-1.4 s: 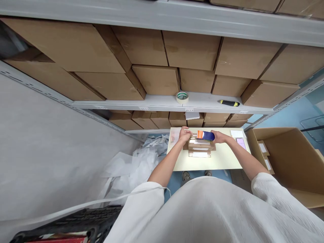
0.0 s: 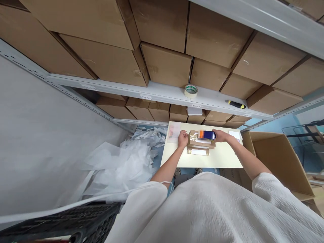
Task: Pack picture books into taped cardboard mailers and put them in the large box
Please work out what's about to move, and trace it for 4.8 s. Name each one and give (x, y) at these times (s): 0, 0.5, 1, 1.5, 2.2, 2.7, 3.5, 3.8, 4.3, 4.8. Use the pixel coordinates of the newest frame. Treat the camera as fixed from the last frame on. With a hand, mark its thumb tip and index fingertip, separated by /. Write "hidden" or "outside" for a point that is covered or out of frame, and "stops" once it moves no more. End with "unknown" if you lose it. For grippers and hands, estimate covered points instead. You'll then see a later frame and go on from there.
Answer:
orange and blue tape dispenser: (207, 135) (208, 136) (217, 138) (220, 138) (223, 139) (228, 140) (228, 140) (231, 140) (222, 139) (225, 141)
left hand: (189, 136)/(187, 133) (196, 142)/(196, 130) (195, 141)/(195, 130) (195, 141)/(197, 131) stops
right hand: (214, 142)/(212, 136) (215, 142)/(212, 136) (225, 143)/(221, 137) (229, 143)/(224, 138) (231, 143)/(226, 138) (236, 144)/(231, 139) (237, 145)/(232, 140) (239, 144)/(235, 140) (228, 144)/(223, 139) (223, 141)/(227, 141)

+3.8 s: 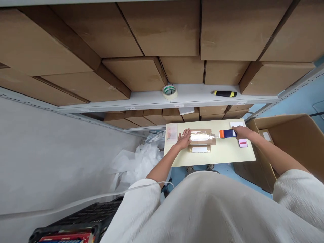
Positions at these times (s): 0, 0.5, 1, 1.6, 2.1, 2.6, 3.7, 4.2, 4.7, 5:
orange and blue tape dispenser: (228, 134) (218, 134) (223, 135) (226, 138) stops
left hand: (190, 141)/(191, 130) (190, 141)/(191, 130) (190, 141)/(191, 130) (191, 141)/(192, 131) (195, 136)/(186, 127) (187, 132)/(188, 129) (189, 132)/(182, 127) (182, 133)/(178, 131) (188, 139)/(192, 139) (185, 141)/(187, 141)
right hand: (237, 137)/(233, 132) (225, 139)/(221, 133) (221, 135)/(226, 134) (227, 142)/(228, 141) (202, 135)/(210, 128) (208, 132)/(210, 129) (208, 133)/(211, 129) (214, 133)/(217, 131) (210, 138)/(206, 137) (211, 141)/(209, 141)

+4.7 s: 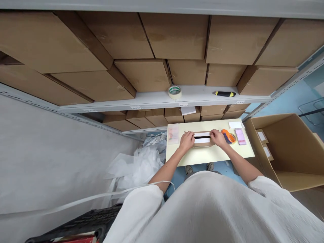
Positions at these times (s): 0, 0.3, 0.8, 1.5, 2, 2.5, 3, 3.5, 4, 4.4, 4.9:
pink wrapped picture books: (174, 134) (174, 134) (174, 134) (174, 134) (173, 133) (174, 133) (172, 129) (200, 124) (200, 138) stops
left hand: (192, 137)/(195, 136) (189, 139)/(190, 139) (189, 139)/(190, 141) (180, 140)/(181, 135) (172, 138)/(168, 136) (174, 137)/(171, 136) (171, 135)/(169, 132) (190, 132)/(191, 129) (193, 134)/(195, 132) (181, 132)/(183, 129) (185, 146)/(190, 139)
right hand: (212, 134)/(209, 134) (213, 137)/(211, 138) (209, 133)/(208, 126) (208, 146)/(206, 128) (208, 147)/(206, 128) (207, 147)/(206, 128) (207, 146)/(206, 129) (206, 146)/(206, 128) (207, 145)/(209, 126) (219, 129)/(220, 126) (213, 136)/(214, 131)

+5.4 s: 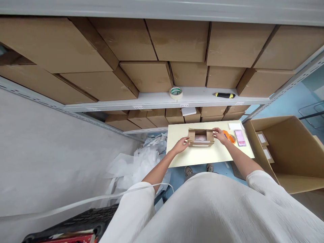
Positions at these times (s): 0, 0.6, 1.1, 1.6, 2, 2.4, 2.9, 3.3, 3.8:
orange and blue tape dispenser: (229, 137) (229, 137) (229, 137) (227, 136) (227, 136) (217, 128) (205, 130) stops
left hand: (189, 143)/(190, 138) (188, 138)/(187, 132) (197, 143)/(200, 137) (197, 142)/(200, 137) (196, 142)/(199, 137) (196, 142)/(199, 138) (193, 143)/(197, 139) (193, 142)/(196, 139) (192, 132)/(193, 131)
right hand: (213, 134)/(212, 130) (209, 138)/(209, 135) (209, 137)/(207, 134) (225, 139)/(227, 139) (227, 139)/(227, 138) (221, 127)/(219, 128) (209, 129)/(206, 129) stops

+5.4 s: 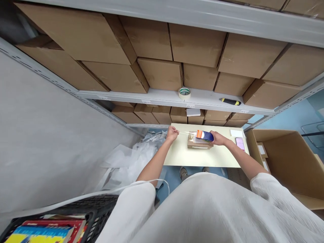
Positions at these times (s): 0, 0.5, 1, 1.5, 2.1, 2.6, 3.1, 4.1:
orange and blue tape dispenser: (205, 136) (204, 135) (203, 135) (202, 136) (211, 136) (229, 140) (220, 140) hidden
left hand: (179, 132)/(175, 129) (180, 137)/(176, 134) (187, 139)/(184, 137) (187, 137)/(188, 134) (192, 142)/(193, 133) stops
right hand: (210, 143)/(209, 137) (209, 141)/(208, 136) (208, 141)/(207, 136) (209, 141)/(207, 136) (219, 141)/(216, 136) (237, 144)/(234, 140) (228, 144)/(223, 139) unknown

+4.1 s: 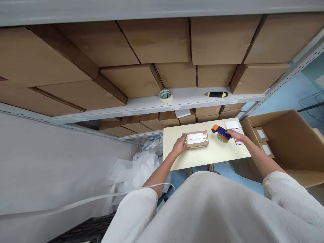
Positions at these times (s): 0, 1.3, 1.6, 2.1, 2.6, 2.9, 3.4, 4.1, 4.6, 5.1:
white label backing sheet: (231, 125) (231, 125) (231, 125) (231, 125) (231, 125) (233, 122) (235, 119) stops
white adhesive label: hidden hidden hidden hidden hidden hidden (233, 120) (231, 121) (221, 121) (222, 125)
left hand: (186, 144)/(187, 134) (195, 145)/(201, 138) (215, 142)/(221, 137) (224, 139)/(227, 135) (226, 137)/(228, 133) (230, 132)/(231, 128) (234, 124)/(232, 121) (225, 123)/(227, 122) (216, 125)/(218, 122) (220, 126)/(219, 122)

